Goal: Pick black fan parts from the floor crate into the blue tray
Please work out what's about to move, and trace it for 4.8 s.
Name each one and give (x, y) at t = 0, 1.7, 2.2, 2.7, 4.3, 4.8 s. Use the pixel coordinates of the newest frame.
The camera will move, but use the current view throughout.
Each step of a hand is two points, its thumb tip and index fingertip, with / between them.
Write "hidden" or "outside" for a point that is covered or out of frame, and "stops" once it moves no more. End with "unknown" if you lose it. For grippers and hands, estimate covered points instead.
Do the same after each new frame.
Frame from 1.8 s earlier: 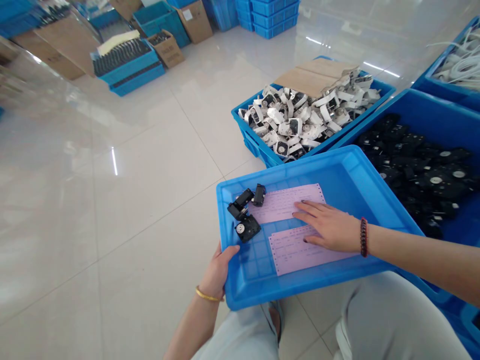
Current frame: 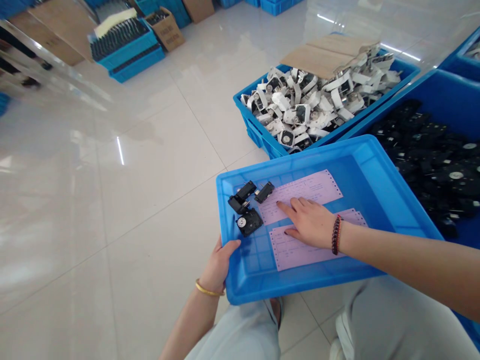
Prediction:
shallow blue plastic tray: (319, 220) hidden (315, 222) (314, 222) (310, 228) (308, 224)
right hand: (286, 229)/(278, 204) (289, 229)/(281, 202) (286, 227)/(279, 201) (288, 224)/(282, 200) (296, 225)/(287, 196) (300, 222)/(292, 194)

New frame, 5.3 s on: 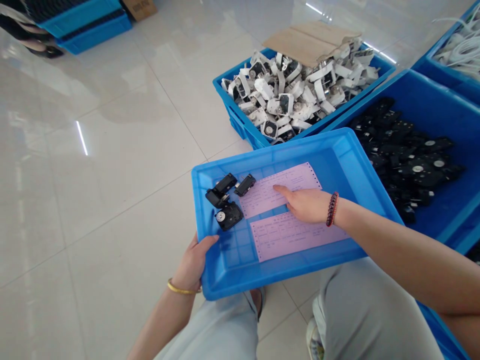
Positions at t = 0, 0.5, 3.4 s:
right hand: (289, 205)/(275, 186) (293, 207)/(276, 187) (317, 210)/(321, 212)

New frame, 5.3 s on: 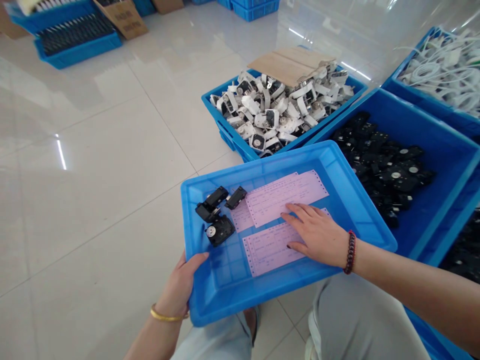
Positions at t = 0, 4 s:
right hand: (290, 241)/(281, 216) (317, 214)/(313, 205)

